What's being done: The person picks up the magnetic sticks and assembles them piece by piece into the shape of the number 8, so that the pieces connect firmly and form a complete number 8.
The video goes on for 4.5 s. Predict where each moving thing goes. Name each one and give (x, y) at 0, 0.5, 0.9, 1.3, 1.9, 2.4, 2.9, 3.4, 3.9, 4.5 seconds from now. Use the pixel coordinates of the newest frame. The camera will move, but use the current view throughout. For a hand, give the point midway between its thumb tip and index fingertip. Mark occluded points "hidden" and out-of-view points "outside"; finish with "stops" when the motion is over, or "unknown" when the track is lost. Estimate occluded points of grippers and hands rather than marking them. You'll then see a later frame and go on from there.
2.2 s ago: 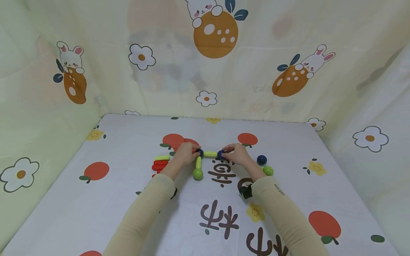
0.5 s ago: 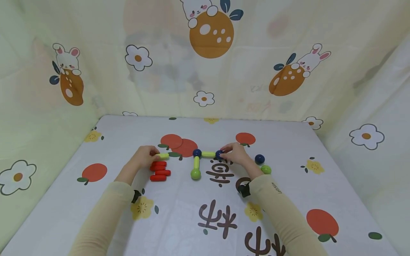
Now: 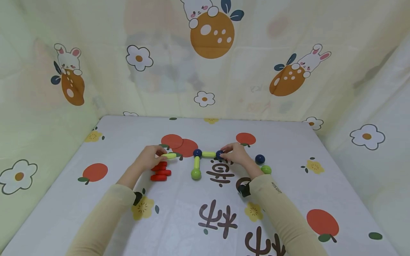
light green magnetic stick: (169, 156) (188, 161) (202, 167) (209, 173) stops
left hand: (175, 155) (193, 161) (206, 166) (214, 171) (214, 174) (213, 172) (206, 172) stops

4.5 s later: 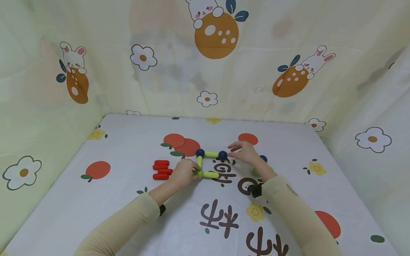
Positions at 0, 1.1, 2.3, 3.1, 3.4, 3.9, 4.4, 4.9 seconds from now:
green magnetic ball: (269, 171) (269, 171) (269, 175) (258, 181) (249, 180) (234, 176) (225, 176) (223, 176)
right hand: (235, 150) (269, 161) (272, 172) (262, 178) (254, 177) (240, 173) (231, 173) (228, 173)

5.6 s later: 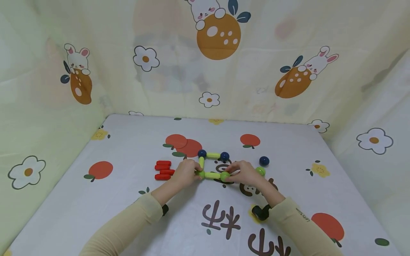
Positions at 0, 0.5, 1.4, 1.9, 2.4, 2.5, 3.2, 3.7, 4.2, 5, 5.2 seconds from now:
red magnetic stick: (163, 163) (163, 163) (163, 163) (165, 163) (166, 163) (167, 162) (182, 159) (203, 158) (213, 163) (223, 166) (223, 166)
left hand: (209, 172) (210, 173) (177, 158) (173, 160) (175, 161) (176, 160) (190, 157) (209, 157) (221, 160) (229, 164) (230, 164)

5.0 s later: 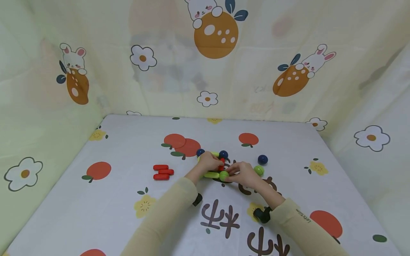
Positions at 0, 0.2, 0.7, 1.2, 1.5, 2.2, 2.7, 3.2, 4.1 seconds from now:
light green magnetic stick: (211, 175) (211, 175) (211, 175) (211, 175) (211, 175) (211, 175) (211, 171) (211, 166) (211, 165)
green magnetic ball: (224, 175) (224, 176) (224, 175) (224, 175) (224, 175) (224, 175) (223, 171) (223, 167) (223, 166)
red magnetic stick: (222, 165) (222, 165) (224, 165) (223, 164) (223, 164) (223, 164) (223, 161) (223, 156) (223, 155)
left hand: (228, 163) (228, 163) (230, 164) (229, 164) (221, 160) (207, 172) (207, 167) (208, 162) (180, 154)
right hand: (231, 174) (231, 174) (232, 174) (231, 173) (232, 173) (231, 173) (231, 170) (230, 165) (230, 165)

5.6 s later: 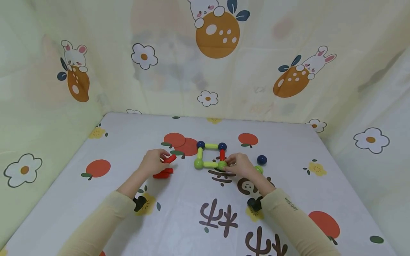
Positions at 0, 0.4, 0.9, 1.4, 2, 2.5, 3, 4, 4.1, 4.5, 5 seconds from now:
red magnetic stick: (170, 159) (178, 164) (187, 172) (194, 175) (197, 174) stops
left hand: (178, 158) (185, 163) (195, 170) (201, 173) (204, 172) stops
right hand: (230, 164) (230, 164) (230, 164) (230, 164) (230, 164) (230, 164) (230, 164) (230, 164) (230, 164) (233, 163) (248, 160)

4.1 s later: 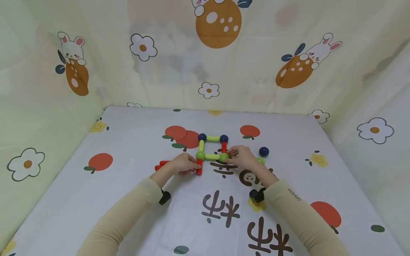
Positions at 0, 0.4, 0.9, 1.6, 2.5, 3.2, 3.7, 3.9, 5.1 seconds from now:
green magnetic ball: (261, 161) hidden hidden (259, 163) (250, 166) (229, 174) (215, 178) (210, 178) (198, 178)
left hand: (206, 164) (206, 164) (206, 163) (208, 153) stops
right hand: (232, 157) (235, 156) (250, 153) (264, 156) (256, 164) (236, 170) (222, 174) (218, 175) (207, 177)

